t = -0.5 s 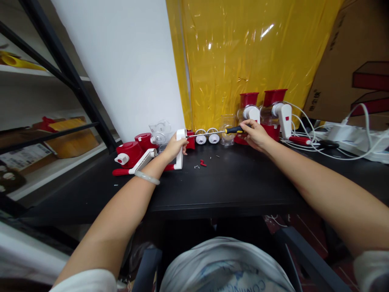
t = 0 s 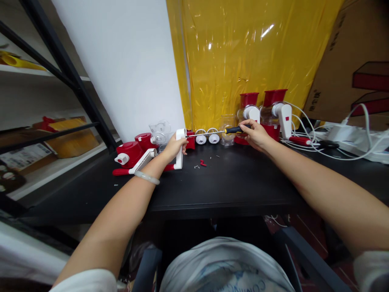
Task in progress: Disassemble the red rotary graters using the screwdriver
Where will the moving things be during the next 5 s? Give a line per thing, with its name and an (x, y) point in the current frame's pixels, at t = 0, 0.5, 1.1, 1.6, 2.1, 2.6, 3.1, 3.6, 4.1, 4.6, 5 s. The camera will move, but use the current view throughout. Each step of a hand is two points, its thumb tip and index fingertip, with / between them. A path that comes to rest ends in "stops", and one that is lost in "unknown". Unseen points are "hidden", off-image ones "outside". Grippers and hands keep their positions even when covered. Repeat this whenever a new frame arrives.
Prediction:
right hand: (236, 125)/(242, 125) (235, 127)/(242, 123) (240, 125)/(244, 122) (239, 126)/(240, 126) (238, 123)/(241, 121) (238, 124)/(242, 120) (238, 126)/(243, 119) (237, 129)/(241, 120) (238, 119)/(236, 131) (234, 122)/(240, 133) (236, 122)/(240, 130)

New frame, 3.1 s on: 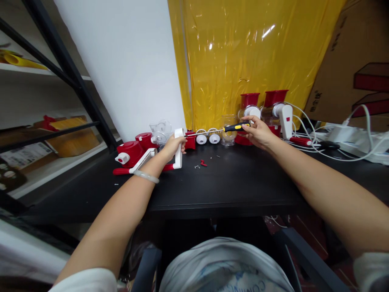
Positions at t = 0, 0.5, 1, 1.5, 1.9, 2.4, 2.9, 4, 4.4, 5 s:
black and yellow screwdriver: (221, 130) (220, 131) (223, 134) (222, 134) (223, 133) (221, 134) (222, 139) (223, 136) (223, 139) (226, 140)
right hand: (238, 126)/(243, 120) (237, 129)/(242, 120) (239, 119)/(237, 131) (235, 122)/(241, 133) (237, 122)/(240, 130) (234, 126)/(236, 127) (229, 135)/(233, 149) (235, 133)/(238, 140) (231, 135)/(239, 142) (235, 134)/(241, 146)

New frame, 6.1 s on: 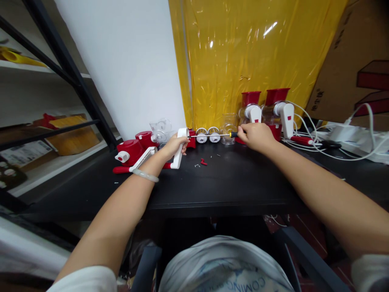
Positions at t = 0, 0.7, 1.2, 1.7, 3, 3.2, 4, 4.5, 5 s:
right hand: (238, 130)/(242, 136) (233, 134)/(241, 150) (236, 130)/(241, 140) (238, 129)/(242, 136) (235, 131)/(239, 141) (236, 131)/(239, 139) (235, 130)/(240, 137) (247, 117)/(249, 121) (242, 120)/(244, 126)

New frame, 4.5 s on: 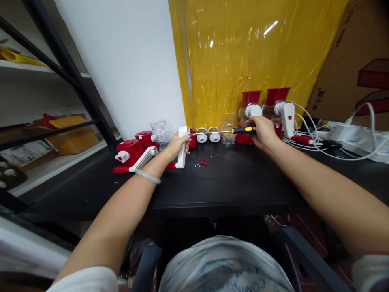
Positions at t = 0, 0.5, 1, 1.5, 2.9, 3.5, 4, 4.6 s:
black and yellow screwdriver: (229, 131) (224, 131) (222, 130) (222, 128) stops
right hand: (247, 117)/(250, 121) (243, 119)/(244, 125) (237, 121)/(244, 125) (237, 120)/(244, 121) (237, 120)/(241, 124) (239, 123)/(241, 120) (237, 127)/(241, 120) (239, 127)/(243, 118)

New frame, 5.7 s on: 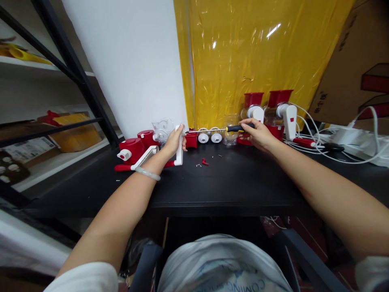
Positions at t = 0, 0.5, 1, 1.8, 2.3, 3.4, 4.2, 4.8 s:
right hand: (238, 124)/(242, 124) (239, 128)/(243, 121) (245, 117)/(243, 125) (240, 123)/(243, 121) (240, 125)/(243, 120) (241, 122)/(244, 121) (247, 115)/(244, 123) (241, 122)/(244, 122)

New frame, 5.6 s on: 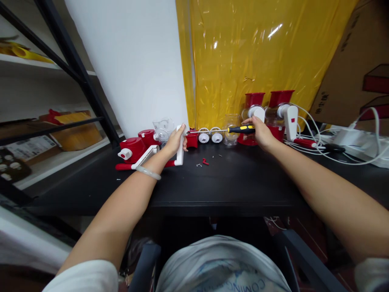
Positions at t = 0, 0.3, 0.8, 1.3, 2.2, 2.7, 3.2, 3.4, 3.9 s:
right hand: (249, 114)/(244, 124) (242, 121)/(244, 125) (245, 124)/(247, 120) (247, 126)/(248, 120) (246, 127)/(248, 121) (243, 119)/(247, 123) (248, 122)/(252, 118) (251, 116)/(250, 120) (246, 124)/(250, 119)

